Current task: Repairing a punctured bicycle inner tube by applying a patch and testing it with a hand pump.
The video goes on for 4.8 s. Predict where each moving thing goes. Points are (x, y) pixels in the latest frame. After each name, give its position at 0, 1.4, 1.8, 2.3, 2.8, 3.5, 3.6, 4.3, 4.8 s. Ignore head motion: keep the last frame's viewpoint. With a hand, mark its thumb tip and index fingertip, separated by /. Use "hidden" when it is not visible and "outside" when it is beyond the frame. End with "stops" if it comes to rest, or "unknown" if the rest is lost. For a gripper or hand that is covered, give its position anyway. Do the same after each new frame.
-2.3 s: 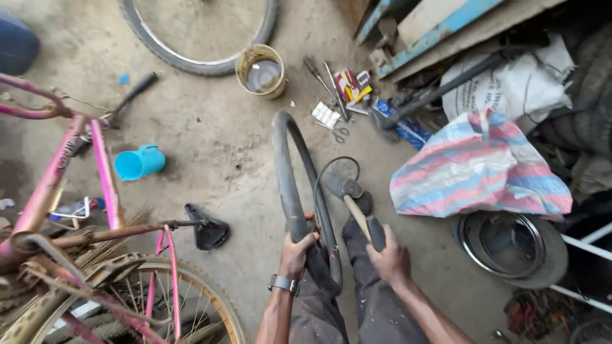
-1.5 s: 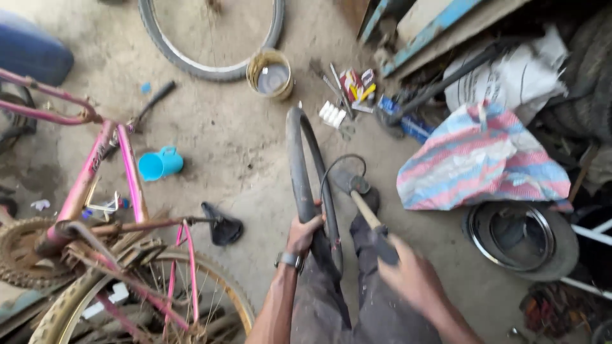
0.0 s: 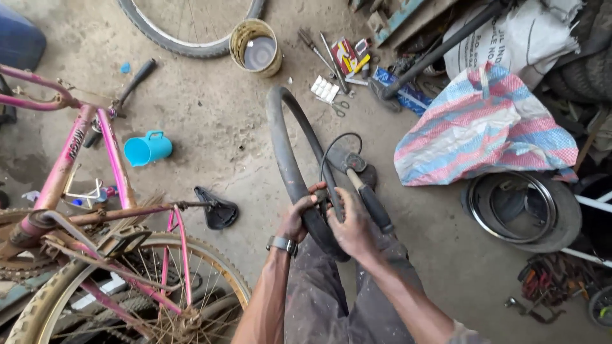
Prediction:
black bicycle inner tube: (289, 170) (293, 174) (293, 174) (297, 174) (303, 168) (306, 166) (306, 166) (310, 164) (316, 164)
left hand: (313, 200)/(321, 184) (319, 217)/(318, 211) (322, 217)/(318, 211) (318, 219)/(314, 211) (320, 222)/(315, 216) (319, 227)/(317, 219) (319, 226)/(318, 219) (323, 227)/(320, 222) (328, 229)/(326, 223)
right hand: (332, 211)/(337, 191) (333, 199)/(327, 198) (332, 201)/(326, 201) (335, 208)/(332, 208) (340, 211)/(336, 211) (346, 217)/(341, 216) (346, 217)/(340, 216) (352, 220)/(347, 219) (354, 222)/(349, 219)

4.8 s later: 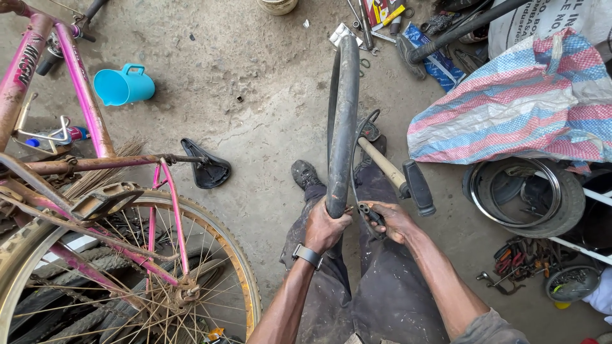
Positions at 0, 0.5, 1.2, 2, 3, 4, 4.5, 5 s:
black bicycle inner tube: (342, 140) (331, 141) (341, 141) (324, 142) (311, 144) (314, 145) (291, 151) (290, 148)
hand pump with hose: (383, 163) (386, 165) (386, 163) (390, 164) (391, 160) (390, 161) (362, 172) (362, 172)
left hand: (350, 215)/(347, 208) (348, 210)/(341, 203) (350, 217)/(348, 199) (344, 215)/(340, 203) (340, 220)/(335, 204) (346, 222)/(340, 206) (321, 218)/(315, 205) (326, 215)/(317, 201)
right hand: (371, 206)/(363, 202) (359, 196)/(352, 184) (357, 193)/(360, 193) (355, 195)/(359, 173) (331, 223)/(338, 186) (355, 212)/(341, 198) unknown

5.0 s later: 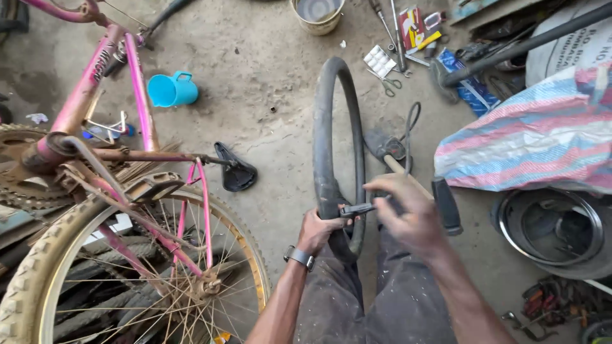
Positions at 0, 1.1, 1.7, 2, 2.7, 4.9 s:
black bicycle inner tube: (324, 158) (317, 159) (319, 153) (325, 155) (352, 150) (343, 170)
hand pump with hose: (402, 171) (416, 180) (420, 181) (418, 182) (427, 180) (403, 185)
left hand: (352, 225)/(345, 211) (340, 221)/(340, 202) (343, 217)/(340, 201) (349, 216)/(345, 202) (390, 209)/(379, 190) (370, 210)/(373, 210)
right hand: (380, 201)/(371, 185) (365, 212)/(371, 199) (367, 199)/(357, 186) (368, 200)/(358, 188) (381, 204)/(375, 202) (410, 195)/(411, 167)

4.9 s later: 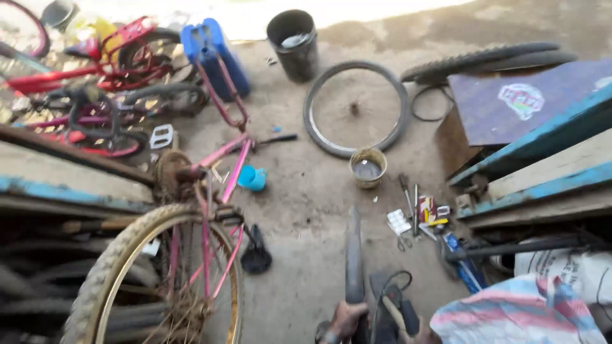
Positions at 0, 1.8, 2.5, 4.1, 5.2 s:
black bicycle inner tube: (355, 268) (372, 256) (373, 259) (365, 282) (337, 291)
hand pump with hose: (395, 311) (397, 315) (406, 322) (402, 319) (379, 320)
left hand: (364, 308)/(366, 310) (389, 306)/(384, 302) (386, 305)/(382, 304) (396, 342)/(392, 339) (361, 338)/(361, 343)
right hand: (399, 327)/(406, 303) (409, 340)/(415, 332) (410, 336)/(418, 325) (402, 338)/(422, 340) outside

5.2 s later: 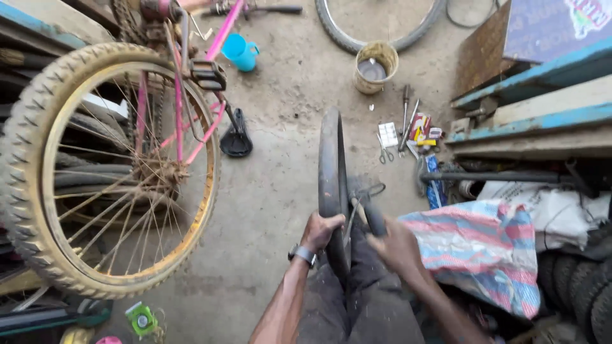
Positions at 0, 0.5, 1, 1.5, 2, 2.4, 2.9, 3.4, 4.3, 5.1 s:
black bicycle inner tube: (330, 182) (350, 191) (349, 193) (347, 182) (339, 177) (334, 183) (330, 187) (338, 212) (318, 221) (376, 243)
hand pump with hose: (364, 214) (381, 232) (380, 232) (373, 224) (372, 214) (375, 224) (371, 216) (385, 232) (381, 233) (447, 339)
left hand: (343, 226)/(341, 231) (360, 235)/(361, 239) (358, 232)/(357, 236) (352, 225)/(351, 226) (355, 225)/(348, 222) (349, 225)/(345, 227) (347, 231)/(345, 229) (352, 256)/(345, 248) (332, 287)/(327, 271) (378, 302)/(374, 284)
right hand: (372, 243)/(385, 242) (375, 233)/(381, 232) (384, 249)/(385, 237) (380, 240)/(382, 227) (372, 219)/(385, 219) (381, 278)/(389, 255) (365, 216)/(379, 220) (345, 253)/(346, 227) (398, 231)/(396, 230) outside

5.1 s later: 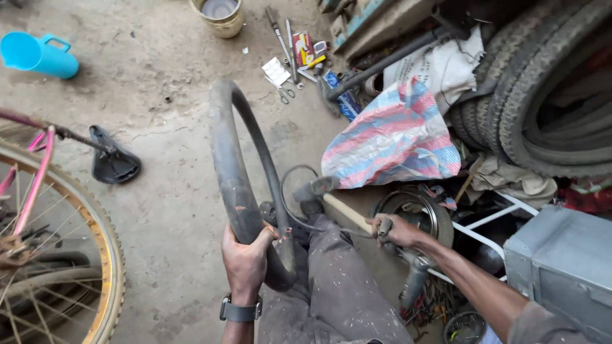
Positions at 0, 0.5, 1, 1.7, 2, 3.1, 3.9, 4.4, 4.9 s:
black bicycle inner tube: (232, 177) (250, 160) (223, 242) hidden outside outside (135, 38) outside hidden
hand pump with hose: (359, 218) (393, 233) (420, 174) stops
left hand: (266, 232)/(256, 217) (296, 216)/(277, 207) (282, 316)/(267, 260) unknown
right hand: (382, 241)/(376, 234) (409, 233)/(402, 231) (459, 202)/(455, 199) (397, 214)/(369, 220) (410, 196)/(387, 209) (289, 132)/(263, 127) (205, 63)/(185, 61) (233, 15)/(212, 8) (253, 38)/(238, 48)

